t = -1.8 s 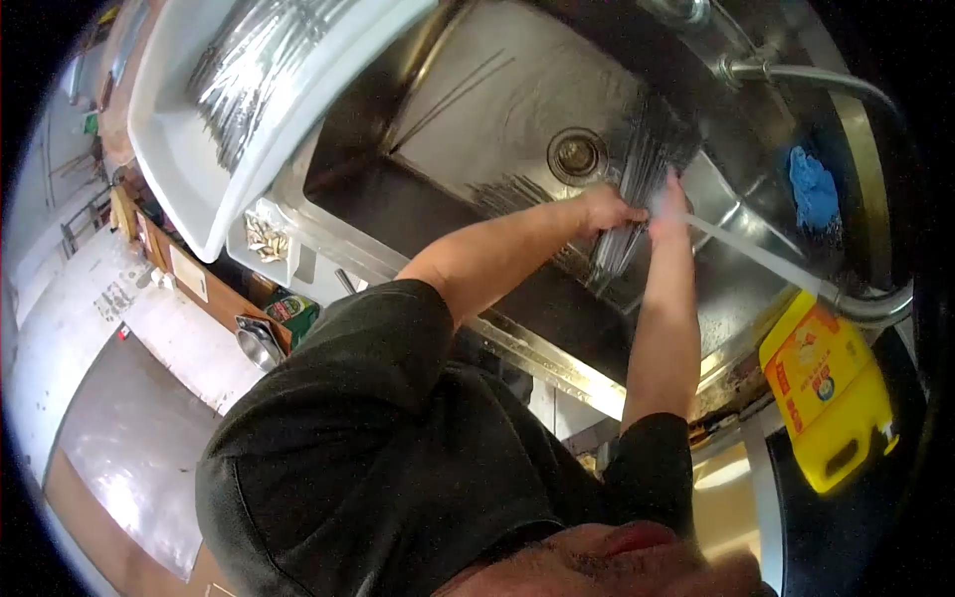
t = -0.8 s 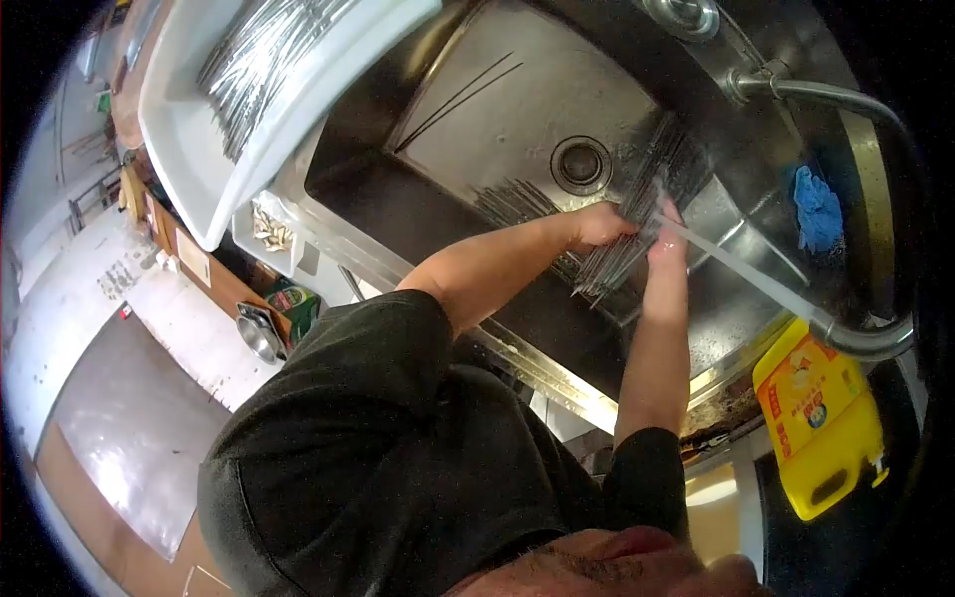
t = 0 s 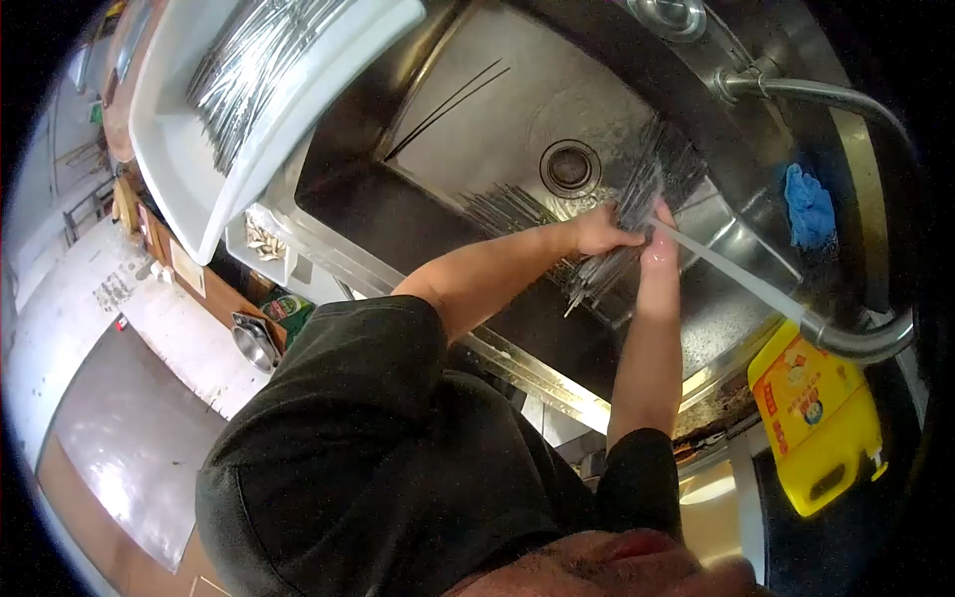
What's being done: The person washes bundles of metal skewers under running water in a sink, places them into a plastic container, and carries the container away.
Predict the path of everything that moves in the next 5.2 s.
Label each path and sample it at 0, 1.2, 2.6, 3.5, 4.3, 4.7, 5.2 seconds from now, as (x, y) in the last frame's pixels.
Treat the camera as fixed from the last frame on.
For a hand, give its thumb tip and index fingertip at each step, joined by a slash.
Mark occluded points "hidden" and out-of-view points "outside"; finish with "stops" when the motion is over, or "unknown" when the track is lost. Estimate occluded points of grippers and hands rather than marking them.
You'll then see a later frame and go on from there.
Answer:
large bundle of metal skewers: (634, 213) (639, 216) (622, 196) (643, 216) stops
left hand: (645, 238)/(624, 219) (638, 236)/(624, 194) (634, 211)/(615, 217) (661, 245)/(634, 216) (657, 241)/(650, 247) (657, 236)/(652, 257) (665, 251)/(656, 254)

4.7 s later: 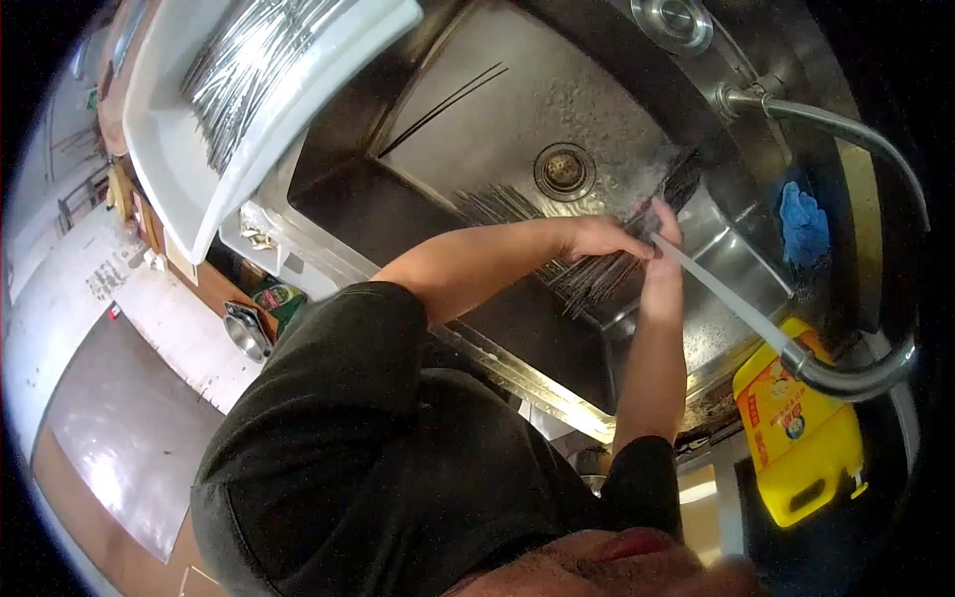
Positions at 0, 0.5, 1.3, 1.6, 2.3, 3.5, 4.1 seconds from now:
large bundle of metal skewers: (640, 227) (642, 225) (586, 227) (598, 245) (630, 227) (616, 213) (630, 223)
left hand: (648, 246)/(642, 266) (656, 261)/(646, 262) (663, 244)/(661, 199) (618, 212)/(617, 248) (643, 262)/(631, 271) (617, 253)/(608, 240) (629, 249)/(610, 219)
right hand: (660, 200)/(647, 196) (663, 194)/(650, 193) (586, 229)/(598, 205) (586, 248)/(581, 240) (655, 222)/(678, 205) (645, 189)/(642, 195) (651, 206)/(636, 203)

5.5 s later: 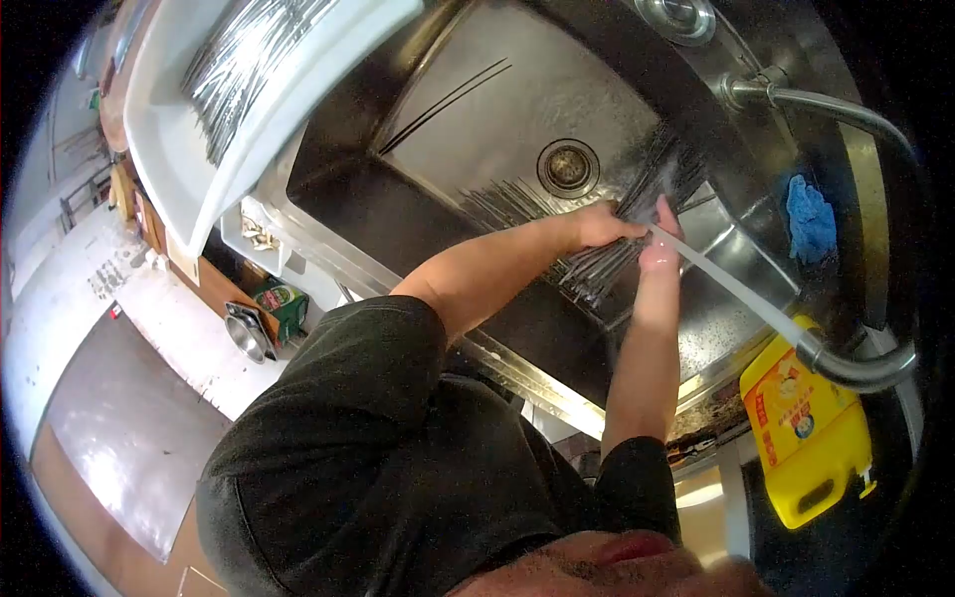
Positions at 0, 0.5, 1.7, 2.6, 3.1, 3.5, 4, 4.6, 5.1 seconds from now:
left hand: (649, 233)/(622, 221) (642, 225)/(633, 225) (635, 249)/(627, 239) (628, 255)/(617, 248) (642, 255)/(624, 225) (632, 246)/(618, 230) (646, 251)/(631, 228) (644, 237)/(628, 228) (657, 237)/(623, 207)
right hand: (661, 199)/(651, 195) (656, 194)/(672, 204) (654, 202)/(657, 210) (652, 198)/(661, 200) (645, 199)/(639, 202) (662, 200)/(654, 198) (662, 199)/(649, 191) (662, 191)/(663, 199) (664, 198)/(647, 190)

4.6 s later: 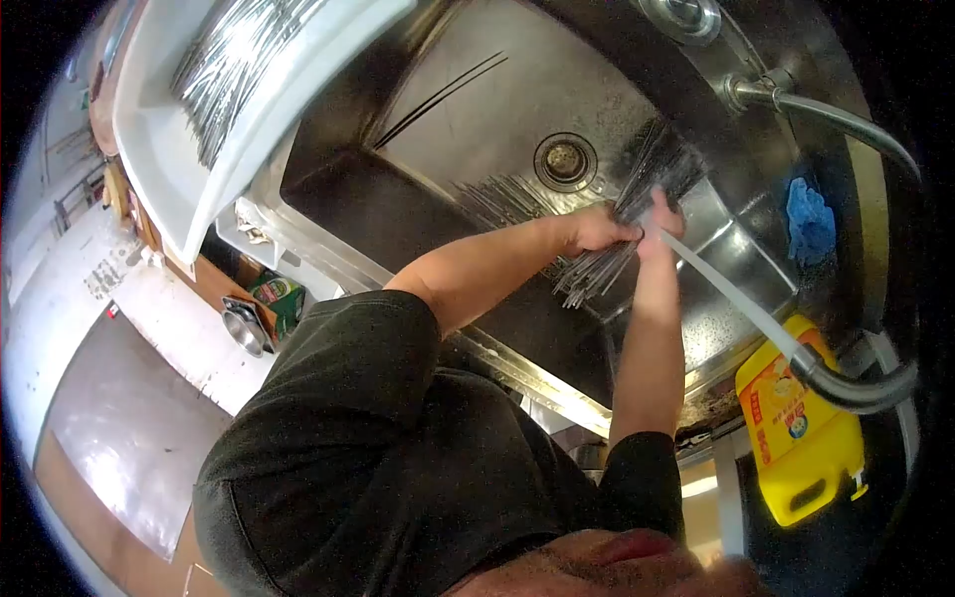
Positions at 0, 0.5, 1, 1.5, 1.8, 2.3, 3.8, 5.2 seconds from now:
large bundle of metal skewers: (630, 212) (641, 214) (639, 219) (644, 222) (649, 227) (647, 237) (189, 97) hidden
small bundle of metal skewers: (515, 207) (515, 207) (515, 207) (515, 207) (515, 207) (515, 207) hidden (566, 164)
left hand: (642, 235)/(625, 224) (654, 236)/(621, 203) (654, 249)/(627, 216) (663, 253)/(638, 237) (659, 245)/(648, 238) (647, 290)/(624, 244) (203, 195)/(245, 192) (312, 163)/(366, 163)
right hand: (661, 187)/(661, 195) (662, 195)/(645, 186) (669, 191)/(654, 186) (667, 195)/(654, 189) (667, 199)/(663, 194) (654, 214)/(642, 209) (185, 79)/(161, 63) (565, 176)/(578, 147)

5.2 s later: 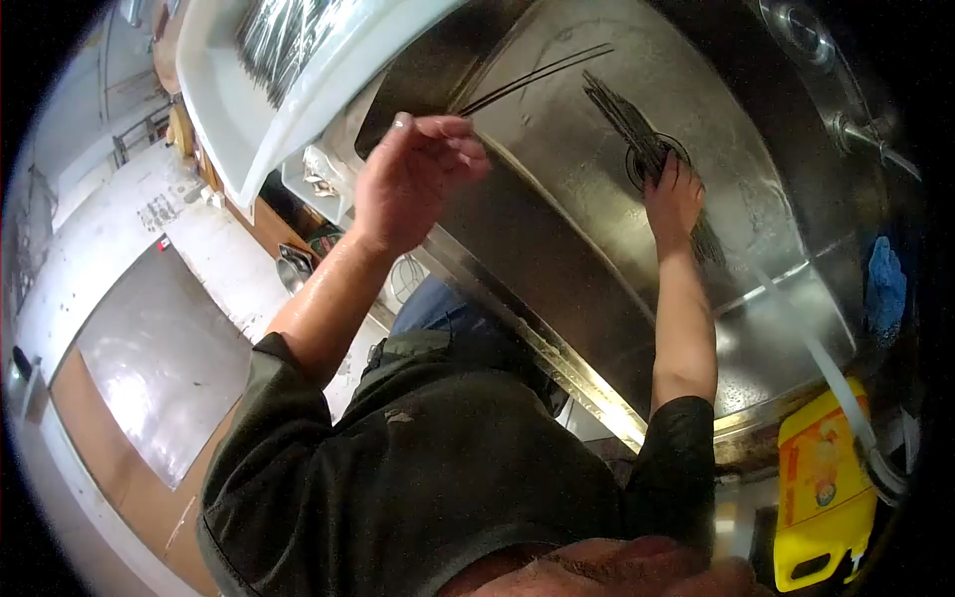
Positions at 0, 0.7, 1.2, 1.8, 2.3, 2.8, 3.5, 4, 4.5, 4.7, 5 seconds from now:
small bundle of metal skewers: (657, 167) (715, 282) (719, 254) (720, 251) (714, 226) (715, 246) (716, 247) (713, 241) (725, 249) (715, 261) (675, 232)
left hand: (400, 116)/(462, 124) (723, 254)/(703, 281) (735, 245)/(730, 271) (742, 257)/(740, 277) (720, 253)/(719, 262) (728, 244)/(724, 269) (729, 259)/(724, 265) (714, 255)/(705, 243) (729, 280)/(713, 270) (719, 288)/(715, 259) (679, 269)/(672, 231)
right hand: (656, 179)/(674, 152) (730, 244)/(722, 251) (741, 206)/(732, 210) (757, 201)/(745, 207) (748, 202)/(737, 208) (750, 216)/(739, 218) (756, 217)/(743, 211) (746, 207)/(735, 214) (732, 211)/(732, 222) (732, 223)/(727, 225) (694, 247)/(696, 243)

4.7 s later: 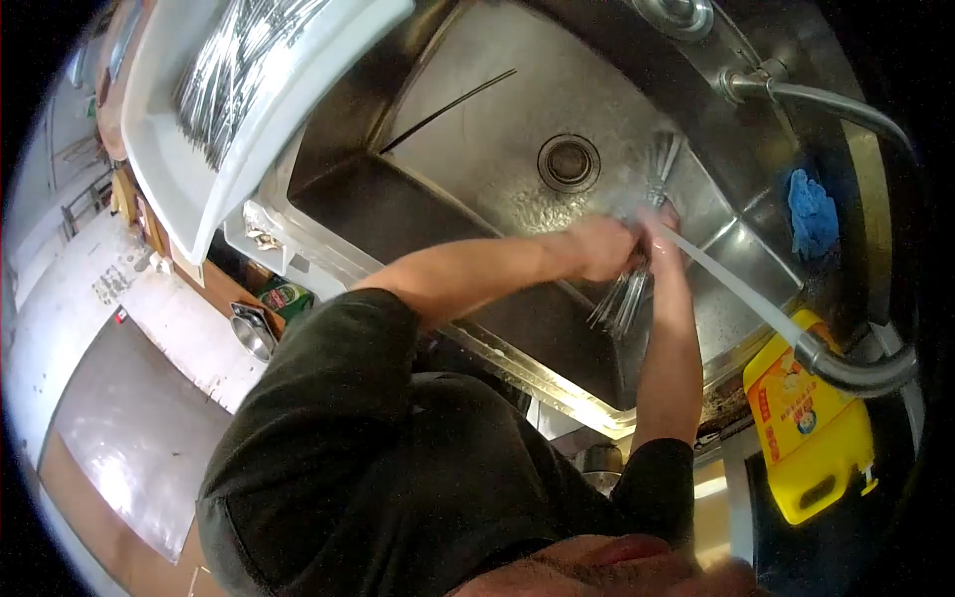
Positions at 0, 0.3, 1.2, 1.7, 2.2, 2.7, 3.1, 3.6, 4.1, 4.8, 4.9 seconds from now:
small bundle of metal skewers: (640, 239) (594, 221) (643, 217) (638, 220) (639, 226) (642, 229) (637, 213) (649, 229) (637, 229) (634, 234) (630, 232)
left hand: (641, 261)/(633, 236) (597, 252)/(585, 220) (637, 265)/(635, 260) (639, 258)/(624, 266) (636, 259)/(620, 260) (636, 253)/(626, 237) (647, 234)/(639, 233) (646, 249)/(643, 231) (651, 238)/(641, 234) (638, 254)/(626, 243) (635, 255)/(615, 239)
right hand: (648, 200)/(645, 203) (613, 230)/(614, 226) (667, 191)/(664, 205) (663, 188)/(654, 198) (650, 182)/(667, 204) (659, 187)/(659, 201) (668, 190)/(660, 206) (667, 189)/(653, 195) (673, 199)/(656, 192) (658, 201)/(650, 208) (658, 202)/(650, 210)

